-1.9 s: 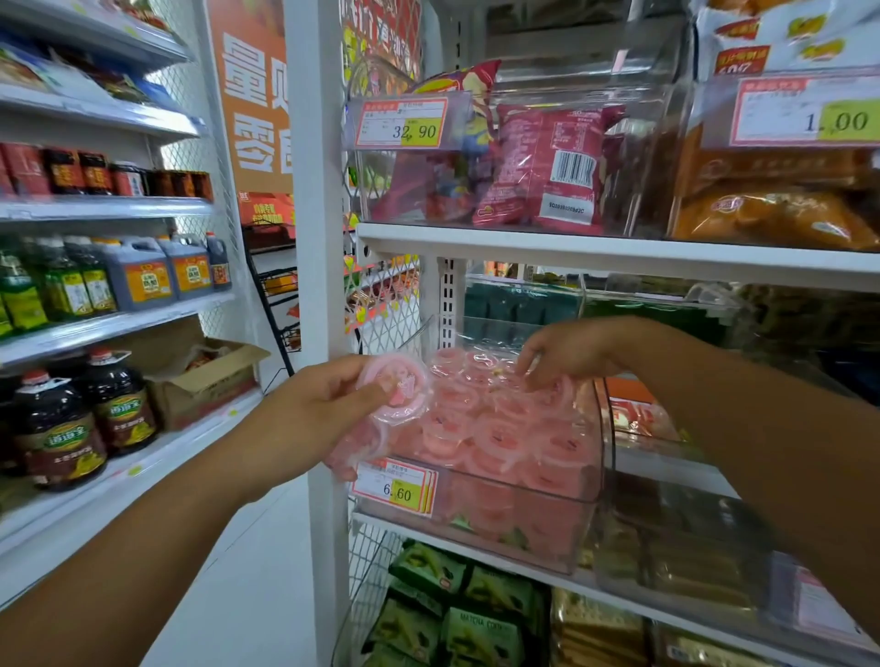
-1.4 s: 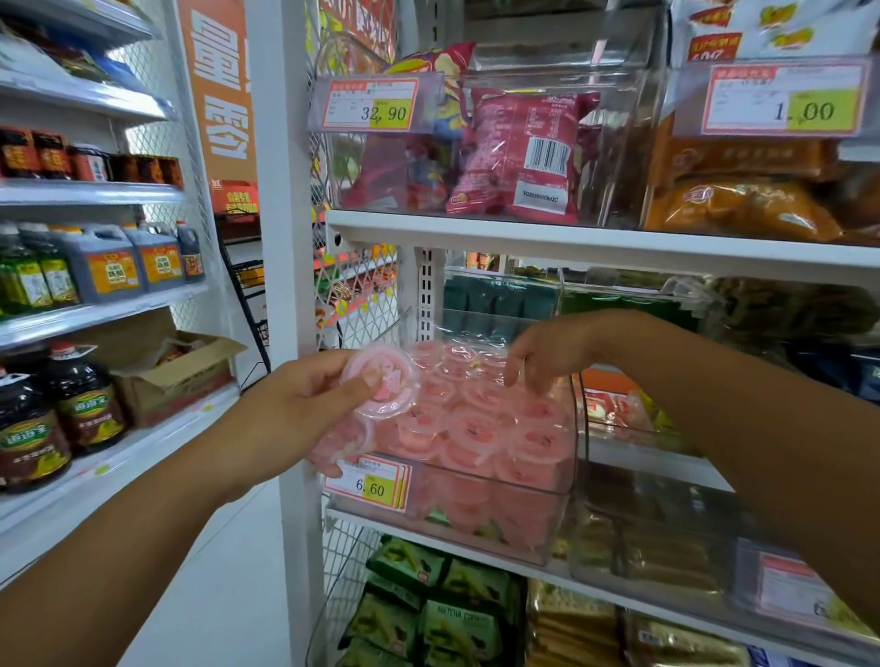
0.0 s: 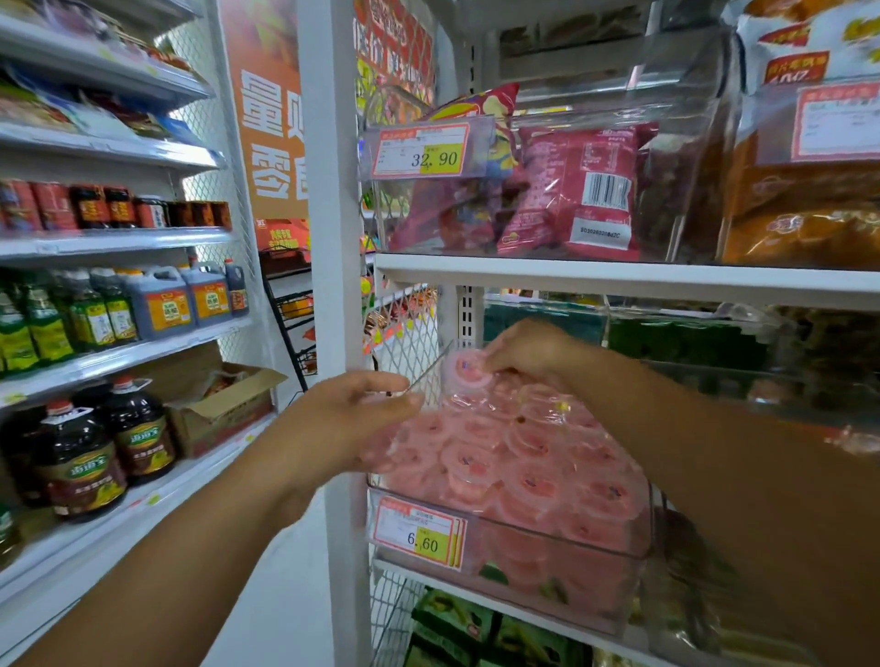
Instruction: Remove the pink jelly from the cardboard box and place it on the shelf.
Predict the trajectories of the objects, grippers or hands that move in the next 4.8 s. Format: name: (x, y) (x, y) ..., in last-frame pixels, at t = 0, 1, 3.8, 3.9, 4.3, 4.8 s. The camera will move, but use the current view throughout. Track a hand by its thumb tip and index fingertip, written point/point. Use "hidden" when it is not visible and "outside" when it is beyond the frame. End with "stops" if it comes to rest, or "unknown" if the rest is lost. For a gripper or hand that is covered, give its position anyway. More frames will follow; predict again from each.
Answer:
pink jelly cup: (381, 446) (509, 370) hidden hidden hidden hidden
left hand: (425, 406)/(417, 388) (489, 389)/(489, 336) unknown
right hand: (479, 374)/(488, 373) (504, 371)/(509, 371) outside outside outside outside

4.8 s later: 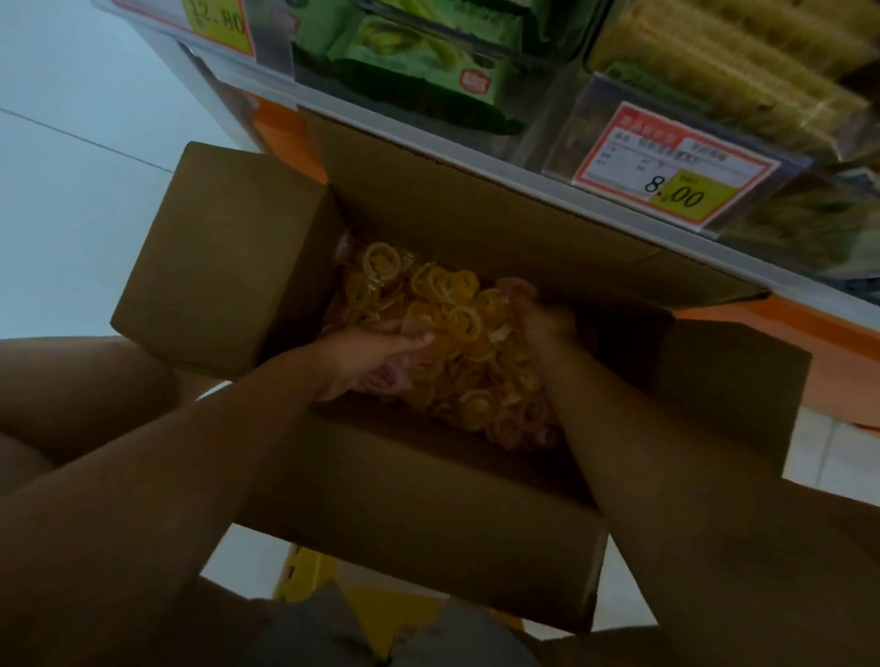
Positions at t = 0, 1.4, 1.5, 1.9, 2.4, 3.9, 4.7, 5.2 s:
pink jelly cup: (410, 334) (421, 355) (421, 354) (423, 357) hidden hidden hidden hidden
pink jelly cup: (385, 377) (388, 394) (388, 394) (390, 398) (411, 435) hidden hidden hidden
handful of pink jelly cups: hidden (507, 429) (505, 428) (508, 419) (533, 389) hidden hidden hidden
left hand: (428, 345)/(431, 340) (444, 364)/(437, 348) (445, 364)/(436, 347) (446, 369)/(440, 353) (510, 396)/(496, 390) unknown
right hand: (508, 279)/(534, 307) (492, 420)/(507, 406) (482, 419)/(501, 402) (491, 429)/(498, 385) (493, 407)/(515, 336) unknown

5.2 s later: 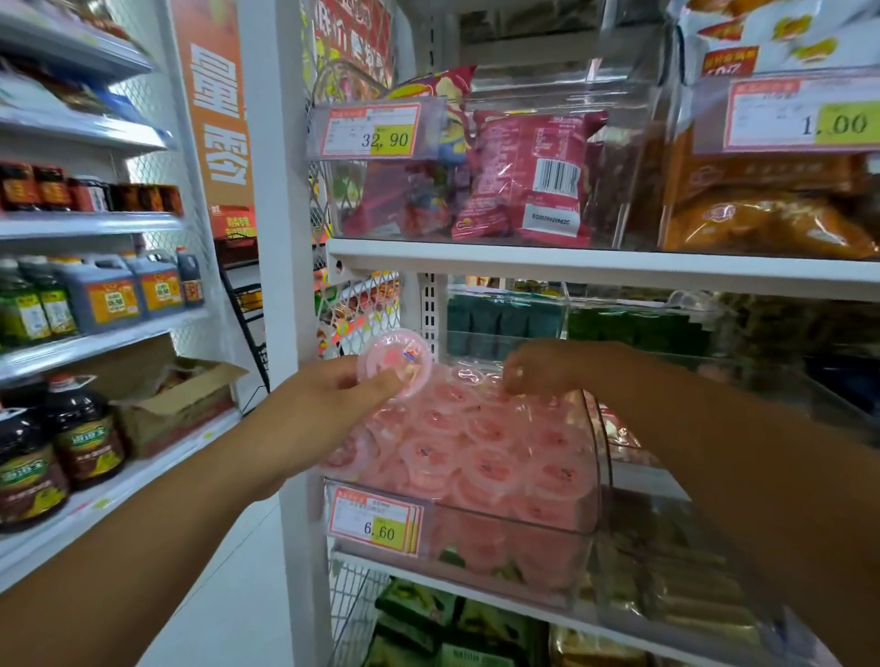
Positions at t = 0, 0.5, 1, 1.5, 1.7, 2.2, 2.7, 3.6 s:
pink jelly cup: (396, 363) (415, 359) (446, 336) hidden hidden hidden hidden hidden
pink jelly cup: (349, 450) (362, 441) (365, 419) (368, 400) (374, 393) (420, 352) (385, 374) (511, 365)
left hand: (405, 360)/(411, 380) (424, 357)/(408, 392) (431, 364)/(415, 385) (374, 351)/(386, 361) (378, 349)/(377, 364) (415, 317)/(426, 319) (386, 335)/(403, 330) (477, 378)/(479, 362)
right hand: (495, 391)/(509, 394) (494, 387)/(503, 394) (446, 327)/(438, 322) (421, 366)/(432, 365) (418, 372)/(441, 371) (435, 362)/(416, 345) (474, 367)/(478, 374) (519, 358)/(533, 370)

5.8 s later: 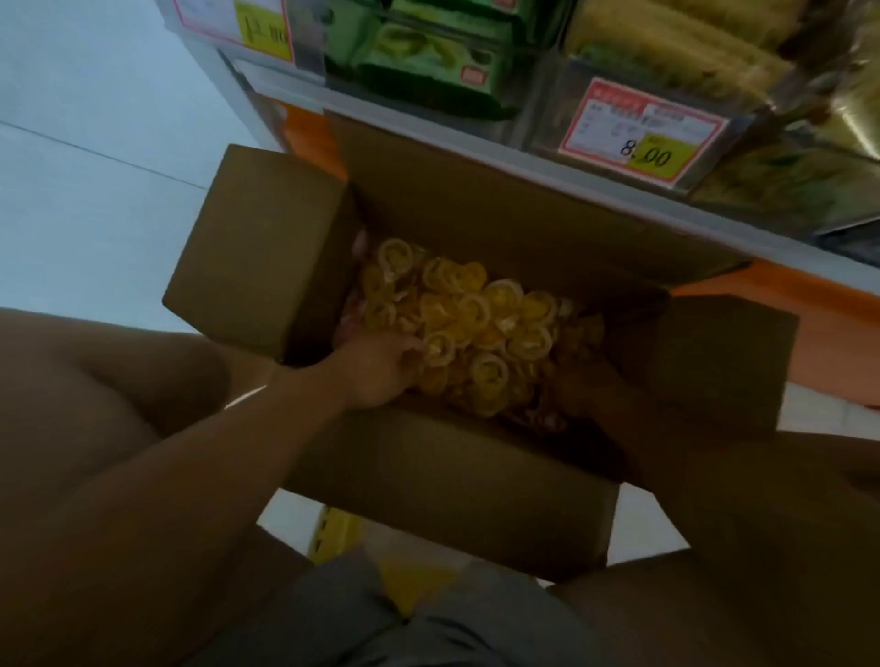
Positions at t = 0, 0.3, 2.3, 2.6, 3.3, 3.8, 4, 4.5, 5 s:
pink jelly cup: hidden hidden hidden (559, 443) (559, 366) (559, 403) (544, 398) (508, 383) (526, 341)
pink jelly cup: hidden hidden hidden hidden hidden (483, 403) (454, 389) (438, 360) hidden
pink jelly cup: hidden hidden hidden hidden hidden (454, 401) (425, 390) (406, 369) (428, 381)
right hand: (524, 386)/(538, 341) (521, 418)/(520, 365) unknown

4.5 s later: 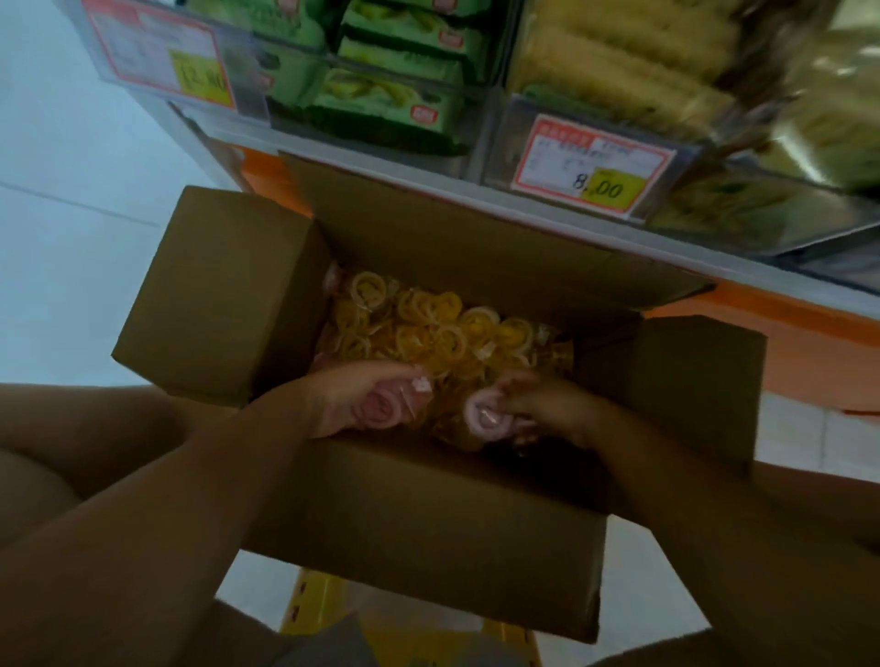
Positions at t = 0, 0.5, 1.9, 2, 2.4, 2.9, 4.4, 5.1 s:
pink jelly cup: (488, 413) (495, 378) hidden hidden hidden hidden hidden hidden
pink jelly cup: (381, 406) (392, 429) hidden hidden hidden hidden hidden hidden
left hand: (425, 374)/(425, 384) (497, 382)/(474, 382) unknown
right hand: (486, 402)/(487, 398) (512, 376)/(490, 349) unknown

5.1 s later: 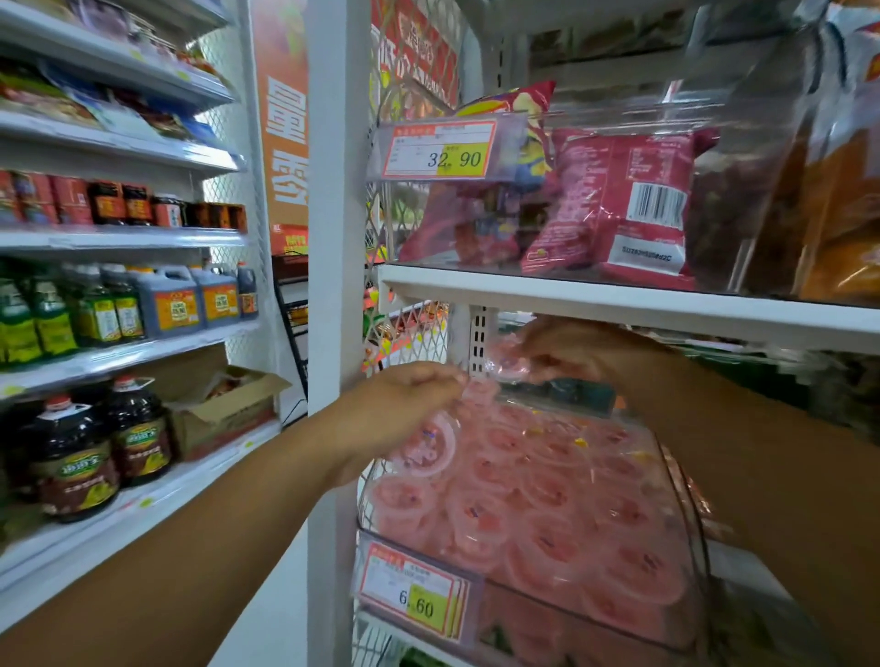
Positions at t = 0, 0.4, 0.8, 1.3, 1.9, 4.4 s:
pink jelly cup: (509, 358) (522, 397) (518, 399) hidden hidden hidden
pink jelly cup: (424, 444) (420, 452) (429, 437) (532, 374) hidden hidden
left hand: (462, 371)/(473, 378) (463, 379)/(477, 380) (466, 374)/(473, 381) (540, 406)/(524, 370) (496, 486)/(516, 442) outside
right hand: (504, 355)/(501, 354) (538, 393)/(539, 400) (540, 377)/(534, 379) (535, 372)/(535, 370) (562, 400)/(578, 412) outside

